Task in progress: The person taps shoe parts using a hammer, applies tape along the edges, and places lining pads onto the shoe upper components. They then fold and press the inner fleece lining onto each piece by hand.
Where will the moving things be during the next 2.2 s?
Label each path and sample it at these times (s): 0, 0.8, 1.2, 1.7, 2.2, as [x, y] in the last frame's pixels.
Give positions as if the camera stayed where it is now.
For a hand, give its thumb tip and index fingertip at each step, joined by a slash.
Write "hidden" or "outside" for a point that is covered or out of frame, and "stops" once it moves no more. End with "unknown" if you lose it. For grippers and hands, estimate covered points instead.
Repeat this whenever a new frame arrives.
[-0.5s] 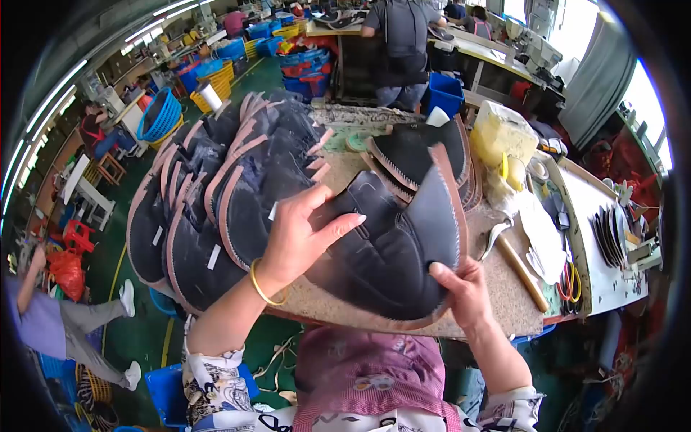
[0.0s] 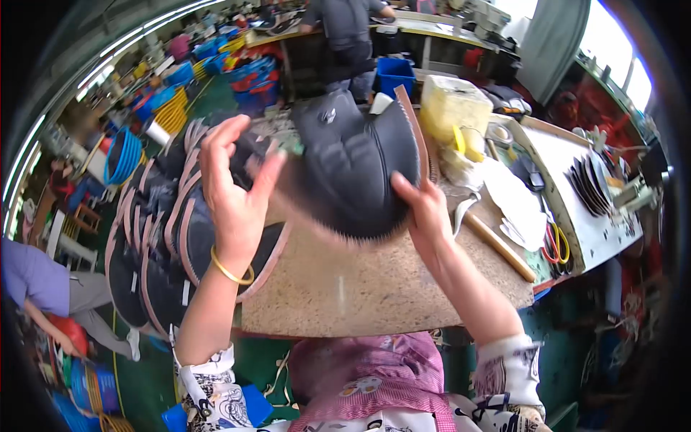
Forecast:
black shoe upper with pink edging: [351, 171] [333, 140] [481, 70] [570, 169] hidden
stack of black shoe uppers: [365, 149] [393, 143] [547, 126] [572, 192] hidden
left hand: [282, 159]/[253, 133] [325, 165]/[318, 157] [452, 113]/[424, 79] [574, 149]/[552, 50] [347, 64]/outside
right hand: [394, 184]/[395, 175] [377, 158]/[378, 152] [528, 135]/[517, 120] [582, 205]/[590, 205] [503, 216]/[504, 192]

